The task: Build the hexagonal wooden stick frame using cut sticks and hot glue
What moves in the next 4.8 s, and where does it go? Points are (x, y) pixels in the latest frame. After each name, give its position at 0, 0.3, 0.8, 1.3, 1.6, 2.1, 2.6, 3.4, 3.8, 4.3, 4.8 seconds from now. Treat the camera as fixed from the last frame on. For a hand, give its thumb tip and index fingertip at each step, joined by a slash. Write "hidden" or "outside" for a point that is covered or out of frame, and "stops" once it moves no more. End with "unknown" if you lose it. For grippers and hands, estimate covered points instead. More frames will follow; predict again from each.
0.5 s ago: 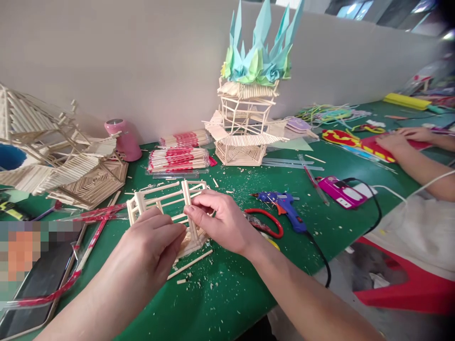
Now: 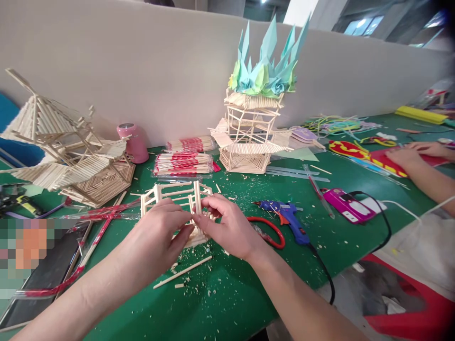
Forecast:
hexagonal wooden stick frame: (178, 210) (176, 217) (175, 218) (153, 220) (149, 221) (147, 219) (165, 218) (173, 220) (176, 221) (175, 226) (154, 225)
left hand: (189, 222)/(188, 239) (172, 245)/(178, 213) (142, 252)/(155, 227) (108, 251)/(111, 230) (105, 256)/(107, 234) (110, 250)/(110, 233) (130, 254)/(137, 230) (161, 249)/(169, 229) (161, 251)/(171, 234) (150, 264)/(159, 240) (113, 262)/(115, 239)
right hand: (194, 216)/(194, 216) (195, 215)/(195, 216) (191, 209)/(206, 228) (205, 196)/(195, 204) (211, 197)/(207, 210) (207, 205)/(205, 213) (217, 207)/(214, 207) (181, 251)/(179, 231) (178, 256)/(179, 232) (221, 226)/(212, 215) (177, 259)/(179, 213)

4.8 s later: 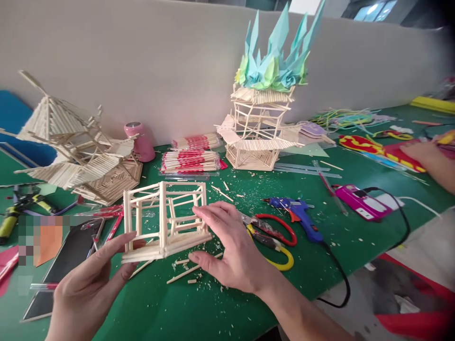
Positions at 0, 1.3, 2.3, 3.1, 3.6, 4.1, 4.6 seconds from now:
hexagonal wooden stick frame: (167, 222) (143, 226) (178, 214) (184, 216) (186, 216) (186, 219) (180, 226)
left hand: (129, 257)/(130, 235) (116, 265)/(126, 242) (163, 243)/(166, 228) (173, 244)/(176, 225) (181, 247)/(181, 227) (181, 250)/(184, 231) (171, 257)/(176, 241)
right hand: (193, 255)/(193, 210) (161, 254)/(162, 209) (215, 236)/(210, 205) (196, 252)/(195, 228) (199, 251)/(199, 229) (217, 224)/(219, 201) (194, 219)/(206, 237)

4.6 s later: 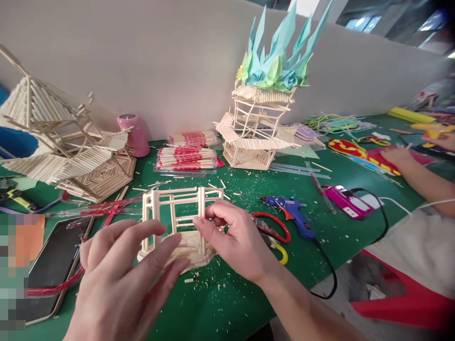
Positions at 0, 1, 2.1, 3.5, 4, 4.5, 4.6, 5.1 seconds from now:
hexagonal wooden stick frame: (182, 225) (182, 227) (178, 228) (179, 222) (178, 223) (174, 223) (172, 223) (176, 212)
left hand: (173, 258)/(178, 241) (182, 251)/(194, 253) (177, 251)/(189, 257) (161, 257)/(165, 238) (165, 256)/(169, 238) (167, 254)/(167, 235) (176, 253)/(173, 230) (190, 239)/(187, 218)
right hand: (197, 218)/(209, 236) (190, 224)/(205, 240) (187, 228)/(204, 244) (196, 227)/(197, 227) (198, 229)/(197, 228) (198, 218)/(193, 224) (194, 216)/(188, 219) (262, 200)/(261, 212)

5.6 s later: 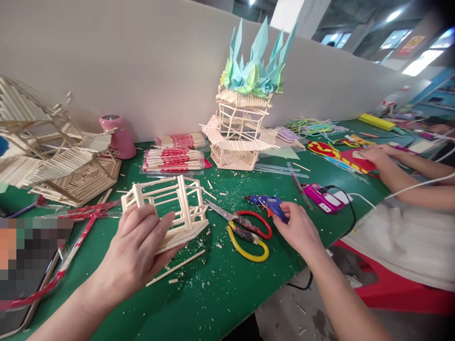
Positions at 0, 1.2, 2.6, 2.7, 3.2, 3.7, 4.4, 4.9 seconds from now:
blue hot glue gun: (270, 205) (250, 221) (248, 221) (249, 222) (247, 220) (249, 222) (250, 224) (248, 220)
right hand: (276, 216)/(278, 208) (255, 243)/(249, 244) (253, 242)/(249, 244) (254, 244)/(250, 245) (251, 240)/(243, 236) (254, 246)/(247, 239) (254, 246)/(247, 238) (252, 242)/(248, 242)

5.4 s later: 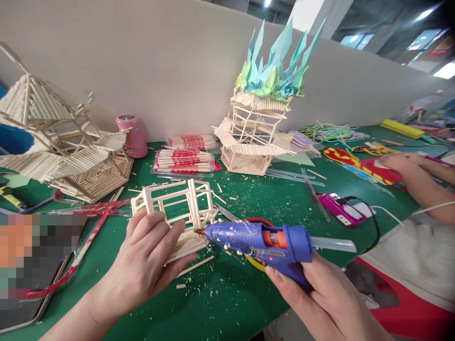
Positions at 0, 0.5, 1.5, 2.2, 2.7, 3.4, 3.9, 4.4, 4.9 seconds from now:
hexagonal wooden stick frame: (173, 216) (173, 218) (175, 221) (174, 219) (176, 221) (177, 223) (179, 228) (180, 237) (174, 218)
blue hot glue gun: (267, 246) (265, 238) (269, 236) (276, 241) (248, 273) (298, 196) (276, 204) (278, 208) (278, 208)
left hand: (187, 249)/(184, 227) (187, 250)/(186, 228) (193, 253)/(188, 232) (193, 254)/(188, 234) (198, 256)/(193, 232) (193, 255)/(189, 236) (191, 259)/(188, 238) (193, 268)/(190, 248) (157, 249)/(156, 236)
right hand: (275, 271)/(266, 255) (272, 263)/(263, 249) (281, 264)/(268, 242) (286, 269)/(277, 252) (283, 284)/(246, 256) (295, 208)/(294, 213) (277, 206)/(277, 203) (206, 226)/(209, 238) (192, 204)/(198, 215)

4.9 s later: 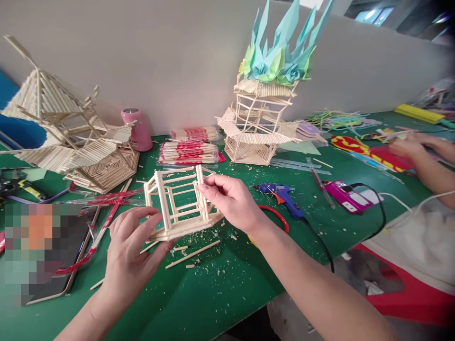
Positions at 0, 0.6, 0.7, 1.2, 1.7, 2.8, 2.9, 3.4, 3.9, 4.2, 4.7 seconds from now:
medium-length wooden stick: (193, 254) (193, 254) (193, 254) (187, 258) (181, 281) (178, 252) (176, 252) (178, 262) (182, 258) (191, 255) (176, 251)
left hand: (168, 231)/(167, 219) (165, 222)/(171, 215) (164, 226)/(169, 219) (167, 272)/(171, 267) (158, 293)/(168, 291) (177, 257)/(182, 265) (180, 253)/(182, 265) (185, 247)/(191, 261) (182, 240)/(193, 254) (188, 252)/(186, 272) (170, 256)/(176, 261)
right hand: (199, 189)/(205, 200) (197, 205)/(197, 206) (197, 210)/(196, 211) (212, 243)/(207, 244) (209, 265)/(212, 274) (232, 223)/(226, 207) (228, 221)/(223, 207) (201, 228)/(200, 235) (204, 220)/(205, 229) (208, 221)/(207, 230) (202, 210)/(199, 211)

